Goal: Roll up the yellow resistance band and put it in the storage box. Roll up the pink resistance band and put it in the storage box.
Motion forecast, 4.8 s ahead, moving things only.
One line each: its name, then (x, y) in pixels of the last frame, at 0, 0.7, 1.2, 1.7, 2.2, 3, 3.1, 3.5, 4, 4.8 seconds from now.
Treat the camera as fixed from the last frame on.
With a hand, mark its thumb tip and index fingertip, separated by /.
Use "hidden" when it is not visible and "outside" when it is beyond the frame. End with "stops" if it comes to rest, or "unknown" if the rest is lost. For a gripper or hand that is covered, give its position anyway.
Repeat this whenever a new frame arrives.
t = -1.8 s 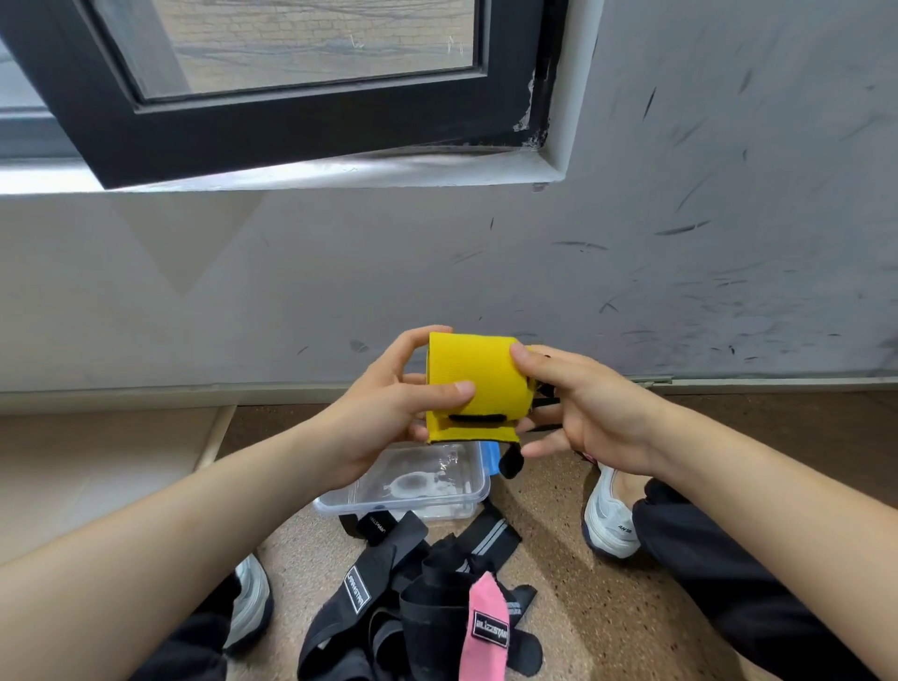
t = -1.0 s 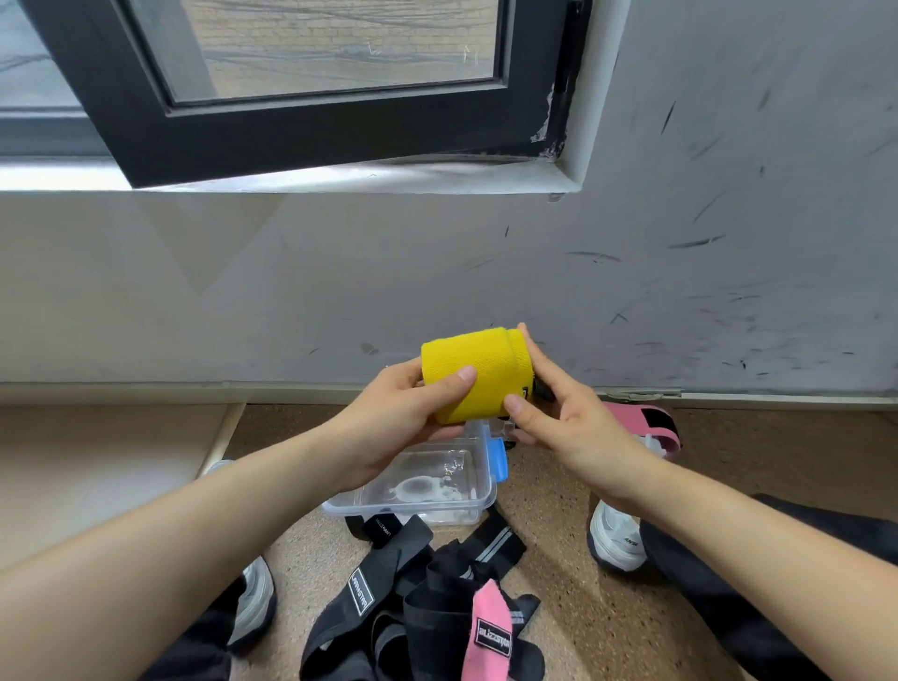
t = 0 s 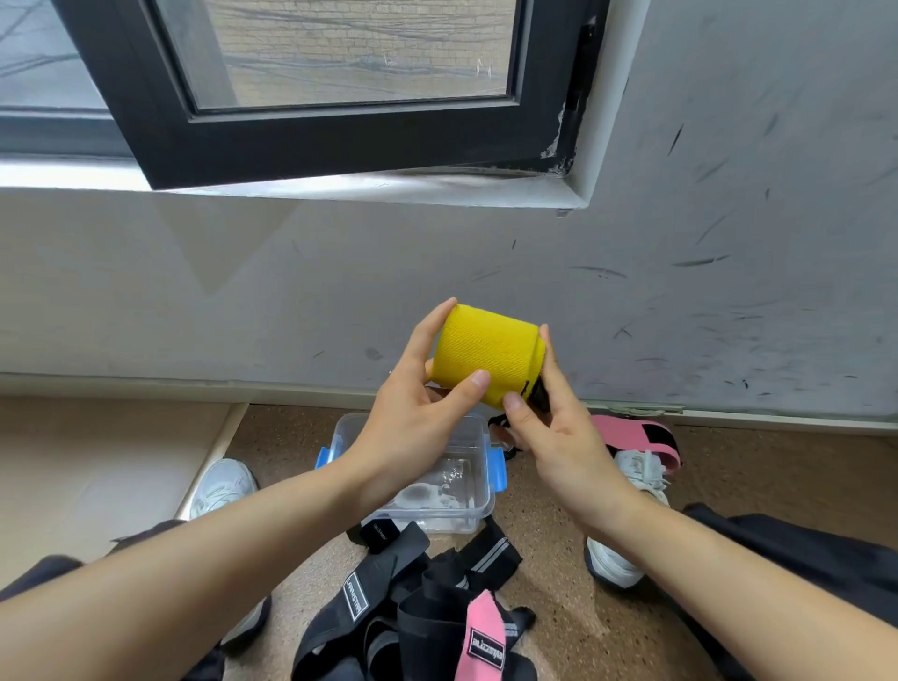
yellow resistance band: (488, 355) (447, 387) (401, 425) (384, 458) (374, 452) (390, 465) stops
pink resistance band: (634, 438) (634, 438) (634, 438) (634, 438) (634, 438) (634, 438) (615, 459) (592, 384) (565, 315) (515, 491)
plain black strap: hidden hidden (547, 435) (547, 435) (547, 435) (547, 435) (547, 435) (562, 432) (544, 468) (538, 477)
left hand: (482, 371)/(457, 296) (443, 383)/(402, 360) (397, 425)/(377, 413) (386, 474)/(377, 437) (399, 479)/(390, 468) (503, 491)/(486, 470) (503, 491)/(486, 469) (490, 471)/(479, 454) (500, 407)/(487, 384) (447, 608)/(446, 613)
right hand: (503, 396)/(542, 322) (466, 400)/(487, 388) (412, 427)/(426, 419) (387, 463)/(400, 451) (443, 453)/(437, 441) (595, 449)/(598, 421) (596, 441)/(596, 431) (592, 369)/(590, 364) (577, 266)/(585, 263) (576, 409)/(593, 392)

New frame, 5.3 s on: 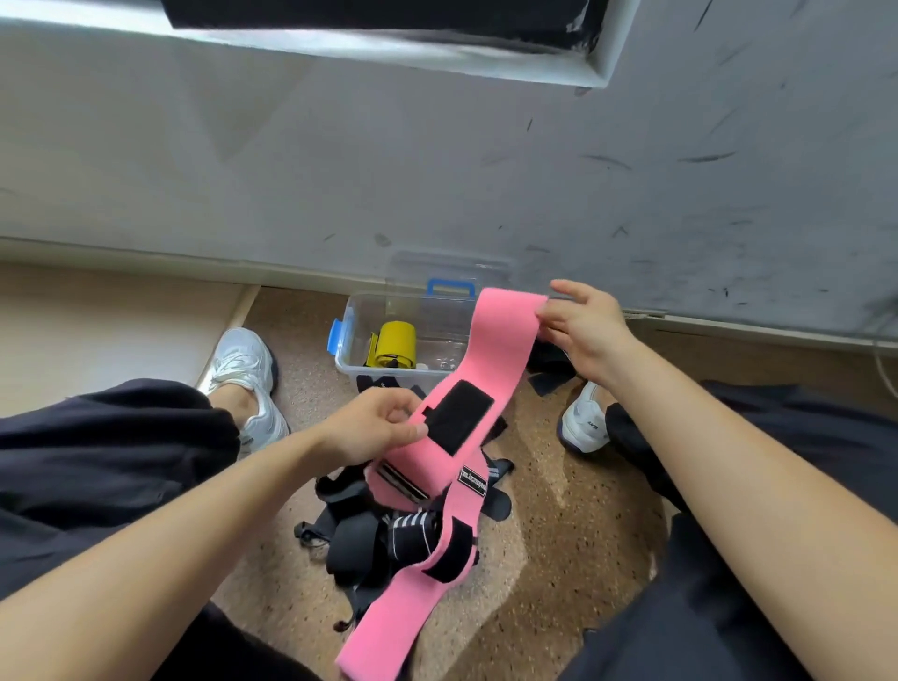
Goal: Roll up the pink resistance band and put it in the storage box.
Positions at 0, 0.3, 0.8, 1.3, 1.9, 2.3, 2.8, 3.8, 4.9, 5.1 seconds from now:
pink resistance band: (480, 372) (437, 404) (448, 404) (508, 411) (550, 427) (564, 458) (561, 453) (543, 335) (523, 339) (524, 345)
pink resistance band: (428, 569) (428, 569) (428, 569) (428, 569) (428, 569) (432, 569) (439, 553) (414, 344) (463, 328) (466, 332)
black strap with white logo: (428, 503) (428, 503) (428, 503) (428, 503) (428, 503) (428, 503) (428, 503) (444, 442) stops
left hand: (421, 428)/(420, 431) (416, 398)/(431, 388) (411, 414)/(406, 404) (431, 381)/(438, 377) (435, 393)/(431, 378) (454, 535)/(440, 524) (452, 521)/(436, 521) (416, 319)/(436, 319) (443, 296)/(429, 318) (447, 297)/(441, 321)
right hand: (538, 318)/(550, 286) (515, 372)/(505, 356) (483, 390)/(494, 390) (516, 404)/(506, 379) (519, 376)/(518, 374) (516, 415)/(519, 414) (513, 410)/(517, 407) (513, 306)/(497, 291) (489, 309)/(494, 310) (493, 310)/(496, 313)

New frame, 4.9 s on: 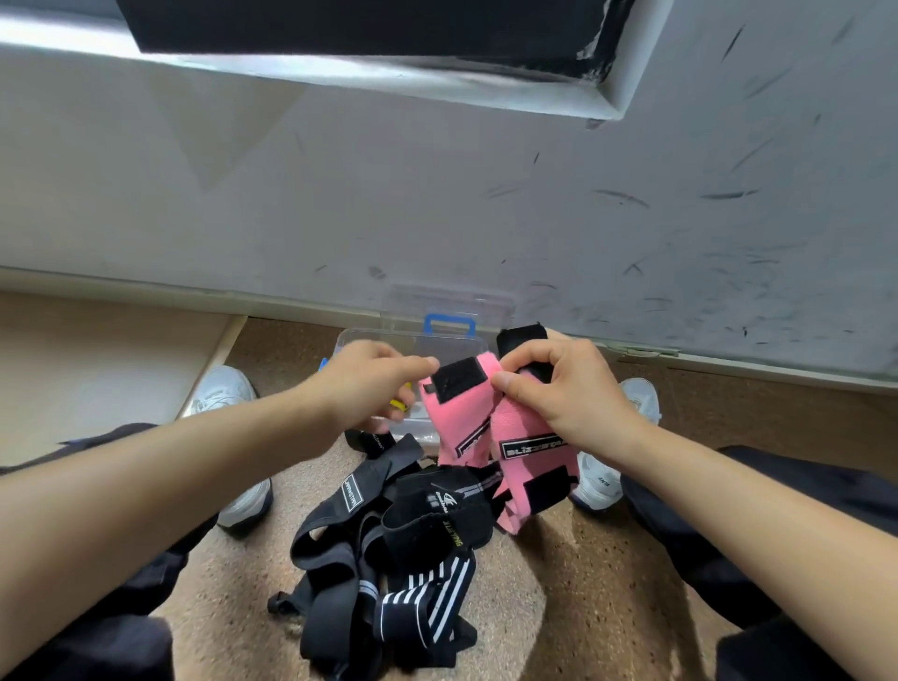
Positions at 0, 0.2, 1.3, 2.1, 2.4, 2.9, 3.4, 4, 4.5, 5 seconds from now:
pink resistance band: (535, 449) (534, 452) (507, 425) (495, 424) (493, 419) (477, 425) (469, 423) (492, 433) (522, 485) (596, 432)
pink resistance band: (460, 404) (463, 407) (446, 360) (455, 360) (454, 359) (436, 371) (429, 358) (453, 351) (484, 442) (480, 403)
black strap with white logo: (439, 514) (439, 517) (422, 503) (424, 514) (425, 511) (416, 513) (406, 511) (419, 514) (439, 539) (500, 504)
left hand: (438, 360)/(421, 382) (442, 360)/(436, 384) (442, 362)/(440, 306) (467, 380)/(455, 326) (459, 376)/(453, 323) (458, 344)/(447, 353) (456, 342)/(447, 341) (464, 346)/(444, 367) (480, 447)/(486, 402) (409, 407)/(395, 398)
right hand: (491, 375)/(497, 378) (495, 376)/(499, 379) (508, 373)/(509, 302) (501, 363)/(513, 312) (493, 362)/(500, 318) (478, 387)/(486, 334) (478, 376)/(474, 331) (498, 350)/(520, 347) (491, 411)/(499, 386) (580, 371)/(575, 358)

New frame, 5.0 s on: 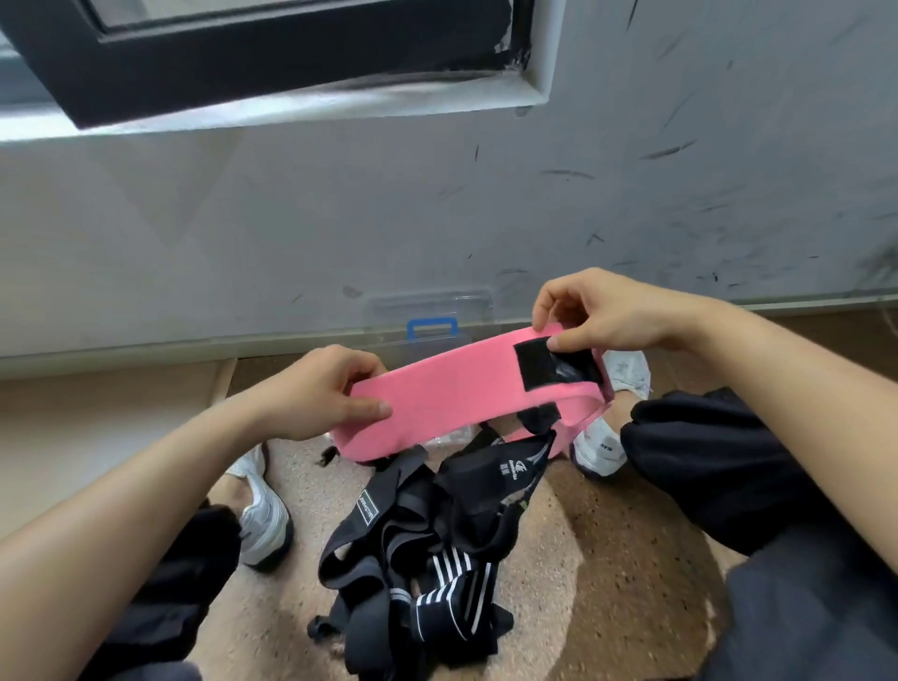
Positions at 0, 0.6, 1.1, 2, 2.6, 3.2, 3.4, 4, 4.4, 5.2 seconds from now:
pink resistance band: (572, 400) (509, 424) (517, 414) (504, 424) (528, 387) (508, 376) (509, 371) (516, 382) (524, 381) (514, 381)
pink resistance band: (449, 393) (432, 357) (440, 331) (444, 347) (453, 291) (429, 281) (429, 272) (457, 283) (467, 274) (468, 287)
black strap with white logo: (494, 484) (520, 497) (520, 494) (519, 493) (511, 434) (487, 419) (480, 413) (490, 427) (497, 427) (499, 430)
left hand: (395, 412)/(381, 406) (416, 342)/(424, 329) (405, 327)/(408, 320) (428, 312)/(434, 284) (431, 239)/(427, 222) (409, 246)/(404, 229) (411, 234)/(402, 206) (420, 208)/(437, 226) (444, 228)/(441, 203) (444, 227)/(458, 228)
right hand: (550, 346)/(542, 335) (451, 382)/(447, 335) (478, 299)/(464, 303) (461, 302)/(446, 297) (451, 214)/(445, 226) (430, 235)/(422, 216) (431, 210)/(415, 221) (465, 235)/(449, 208) (471, 204)/(455, 211) (475, 257)/(465, 211)

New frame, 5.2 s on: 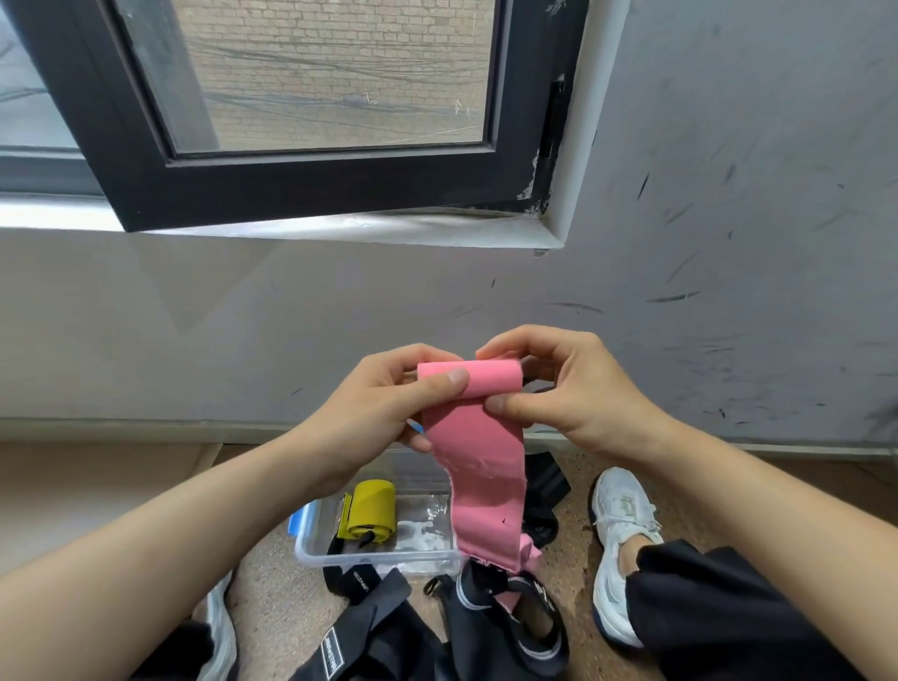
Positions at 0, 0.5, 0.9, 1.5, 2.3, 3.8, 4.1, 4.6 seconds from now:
pink resistance band: (522, 557) (519, 551) (522, 553) (517, 583) (494, 592) (478, 352) (470, 361) (397, 370)
pink resistance band: (478, 438) (476, 426) (490, 431) (480, 447) (490, 435) (477, 428) (470, 432) (412, 432)
black strap with white logo: (501, 622) (503, 633) (501, 639) outside outside outside outside (486, 649)
left hand: (461, 376)/(473, 375) (464, 397)/(464, 348) (469, 375)/(476, 383) (475, 420)/(470, 371) (482, 396)/(454, 391) (478, 403)/(484, 374) (463, 372)/(476, 379) (391, 362)/(395, 390)
right hand: (488, 407)/(483, 360) (498, 387)/(488, 350) (511, 406)/(512, 364) (514, 388)/(496, 369) (518, 376)/(493, 363) (511, 396)/(497, 353) (501, 406)/(494, 338) (464, 571)/(457, 541)

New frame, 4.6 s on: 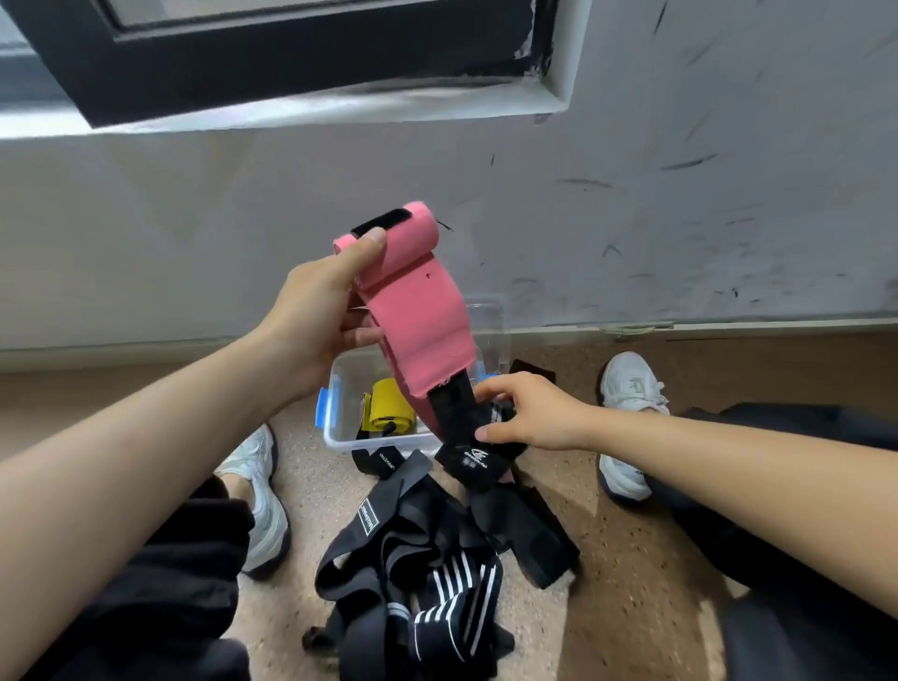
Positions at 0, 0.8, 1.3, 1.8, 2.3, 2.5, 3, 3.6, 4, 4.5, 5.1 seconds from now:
pink resistance band: (393, 239) (422, 268) (466, 259) (471, 264) (463, 279) (467, 284) (467, 279) (477, 283) (473, 286) (473, 286) (466, 293)
pink resistance band: (414, 302) (430, 333) (472, 319) (478, 319) (464, 324) (469, 324) (467, 315) (477, 306) (475, 308) (476, 298) (468, 301)
black strap with white logo: (494, 470) (537, 512) stops
left hand: (386, 230)/(393, 261) (418, 271)/(421, 276) (468, 289)/(463, 255) (458, 241)/(472, 270) (450, 284)/(446, 237) (449, 302)/(447, 240) (465, 284)/(461, 258) (466, 302)/(456, 238) (458, 266)/(462, 256) (459, 293)/(447, 243) (453, 264)/(456, 249)
right hand: (476, 435)/(469, 412) (500, 326)/(492, 320) (494, 249)/(475, 243) (490, 289)/(487, 230) (501, 233)/(464, 252) (499, 255)/(468, 247) (497, 270)/(478, 231) (494, 265)/(471, 255) (487, 307)/(482, 236) (495, 268)/(475, 253) (488, 307)/(492, 231)

